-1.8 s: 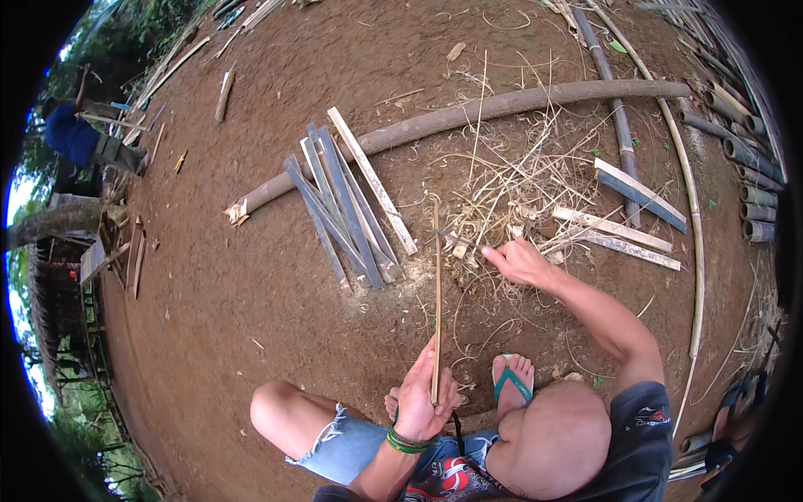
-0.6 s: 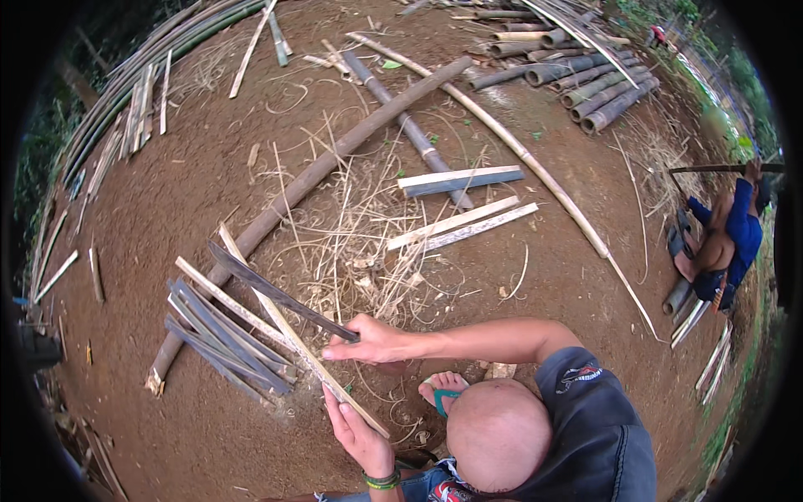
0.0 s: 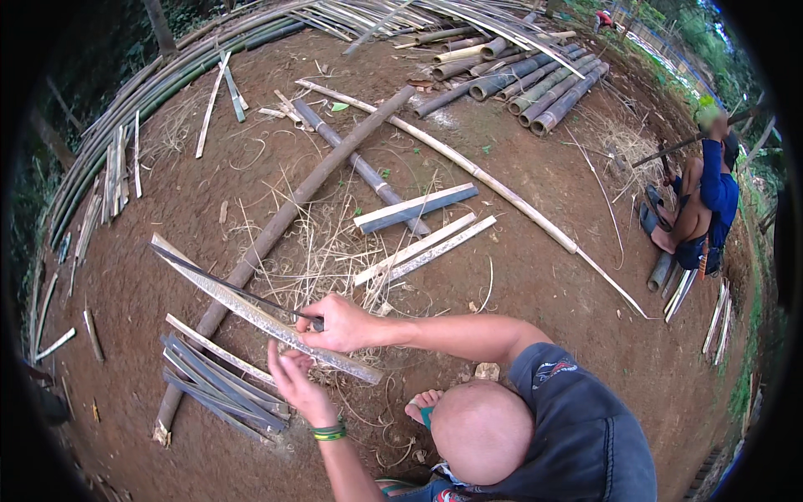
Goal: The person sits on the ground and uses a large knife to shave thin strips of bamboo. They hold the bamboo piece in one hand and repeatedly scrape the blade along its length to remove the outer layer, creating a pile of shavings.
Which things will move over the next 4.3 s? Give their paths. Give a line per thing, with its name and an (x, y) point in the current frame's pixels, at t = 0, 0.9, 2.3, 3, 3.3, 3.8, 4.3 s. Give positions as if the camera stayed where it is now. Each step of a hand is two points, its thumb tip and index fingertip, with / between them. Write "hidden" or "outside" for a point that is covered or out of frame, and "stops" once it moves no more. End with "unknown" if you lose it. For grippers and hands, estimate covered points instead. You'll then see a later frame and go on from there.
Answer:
large dark knife: (245, 295) (323, 328) (316, 358) (304, 370) (293, 334) (303, 417) (278, 352)
flat bamboo strip: (261, 319) (244, 371) (318, 418) (302, 411) (268, 368) (272, 356) (291, 361)
left hand: (286, 356)/(269, 341) (203, 388)/(212, 367) (319, 471)/(329, 464) (319, 447)/(328, 444) (295, 394)/(302, 393) (297, 394)/(298, 381) (322, 415)/(318, 400)
right hand: (307, 339)/(306, 334) (356, 355)/(343, 331) (353, 379)/(362, 373) (347, 386)/(360, 382) (340, 353)/(349, 356) (354, 402)/(364, 388) (328, 363)/(349, 355)

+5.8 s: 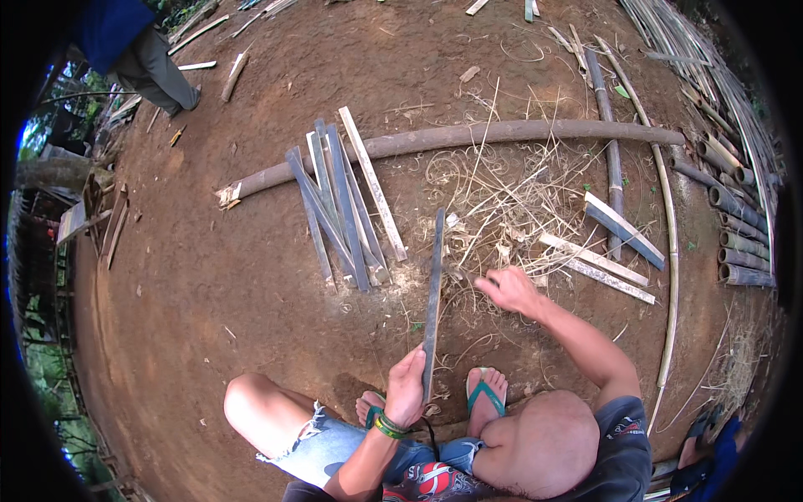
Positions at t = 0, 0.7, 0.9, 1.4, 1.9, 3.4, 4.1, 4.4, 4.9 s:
large dark knife: (467, 274) (441, 280) (444, 279) (432, 343) (473, 259) (439, 358) (468, 289) (479, 273) (461, 289)
flat bamboo strip: (433, 305) (426, 306) (431, 304) (446, 313) (446, 309) (442, 320) stops
left hand: (420, 351)/(430, 341) (413, 349)/(423, 334) (423, 351)/(434, 336) (430, 378)/(440, 374) (429, 378)/(440, 371) (422, 375)/(433, 379) (422, 373)/(432, 376) stops
right hand: (479, 281)/(497, 291) (481, 301)/(498, 306) (478, 310)/(493, 318) (475, 341)/(494, 340) (496, 283)/(518, 297) (486, 342)/(508, 339) (502, 305)/(519, 304) (503, 295)/(522, 294) (504, 294)/(524, 298)

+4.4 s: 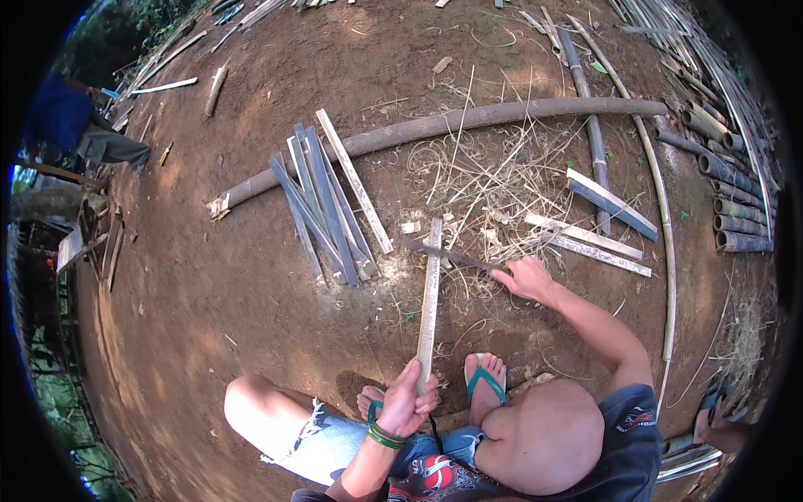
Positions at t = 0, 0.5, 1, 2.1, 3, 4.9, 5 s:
large dark knife: (464, 260) (447, 278) (411, 367) (428, 304) (427, 293) (462, 260) (465, 244)
right hand: (490, 279)/(510, 277) (490, 278)/(512, 281) (466, 364)/(484, 358) (468, 327)/(488, 327) (472, 295)/(495, 299) (495, 267)/(516, 273) (496, 258)/(517, 270)

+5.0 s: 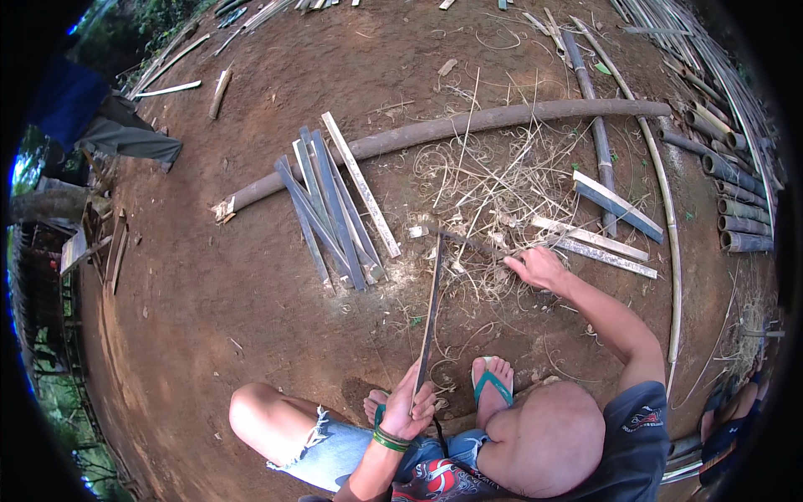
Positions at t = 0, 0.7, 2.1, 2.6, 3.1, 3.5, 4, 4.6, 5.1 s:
large dark knife: (477, 246) (469, 241) (451, 301) (471, 247) (443, 309) (455, 286) (455, 274) (461, 273) (517, 160)
flat bamboo strip: (432, 319) (444, 302) (461, 299) (461, 292) (458, 291) (460, 298) (458, 302) (438, 295) (439, 285)
left hand: (421, 372)/(428, 354) (416, 364)/(439, 348) (451, 348)/(456, 333) (447, 344)/(459, 330) (441, 348)/(455, 334) (448, 345)/(453, 333) (451, 353)/(463, 340) (430, 385)/(443, 365) (432, 404)/(446, 383)
right hand: (507, 261)/(529, 272) (505, 277)/(511, 297) (492, 313)/(503, 313) (501, 268)/(515, 277) (485, 315)/(498, 309) (497, 295)/(515, 295) (491, 288)/(512, 294) (505, 287)/(526, 281) (537, 210)/(543, 229)

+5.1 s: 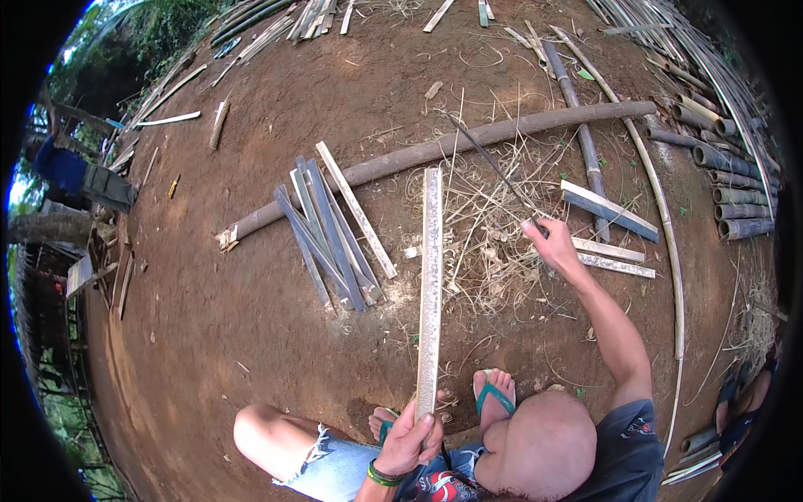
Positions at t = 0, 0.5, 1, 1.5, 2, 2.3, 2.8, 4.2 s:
large dark knife: (502, 176) (470, 176) (529, 134) (568, 102) (539, 107) (568, 98) (516, 111) (553, 103)
flat bamboo strip: (430, 301) (457, 310) (470, 302) (453, 299) (470, 296) (459, 303) stops
left hand: (428, 415)/(442, 395) (450, 398)/(460, 383) (451, 404)/(457, 390) (442, 407)/(445, 398) (445, 403)/(449, 395) (442, 398)/(442, 390) (443, 401)/(447, 389) (428, 389)/(417, 375)
right hand: (524, 223)/(533, 241) (461, 265)/(467, 271) (495, 196)/(498, 207) (531, 164)/(527, 176) (507, 188)/(507, 196) (533, 173)/(535, 182) (502, 193)/(497, 189) (522, 178)/(524, 179)

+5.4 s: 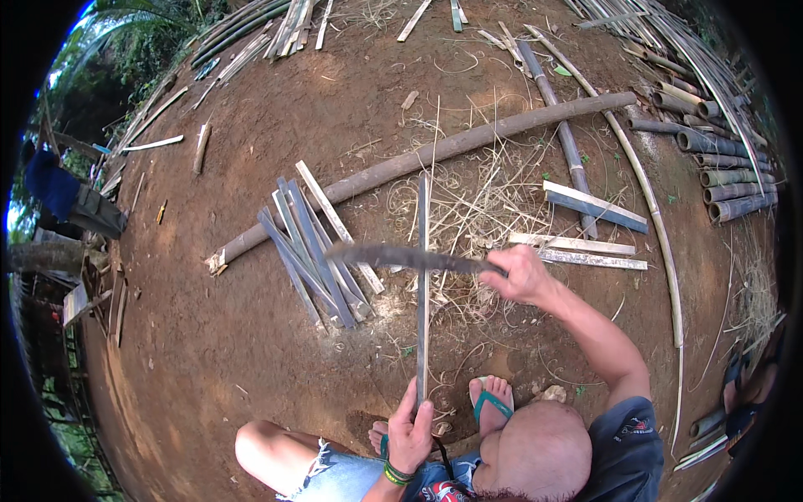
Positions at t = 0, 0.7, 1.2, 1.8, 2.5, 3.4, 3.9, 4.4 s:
large dark knife: (424, 260) (400, 339) (459, 197) (479, 175) (456, 170) (439, 227) (415, 288) (427, 260)
flat bamboo strip: (423, 301) (427, 297) (417, 310) (464, 321) (452, 329) (445, 336) (424, 313) (438, 339)
left hand: (429, 403)/(418, 377) (423, 391)/(433, 368) (417, 399)/(422, 378) (446, 425)/(430, 397) (426, 369)/(446, 374) (438, 391)/(433, 361) (437, 355)/(435, 347) (435, 389)/(442, 375)
right hand: (479, 279)/(503, 279) (455, 341)/(483, 322) (504, 238)/(517, 255) (515, 208)/(526, 229) (461, 254)/(462, 266) (486, 254)/(505, 268) (467, 319)/(477, 320) (483, 272)/(500, 273)

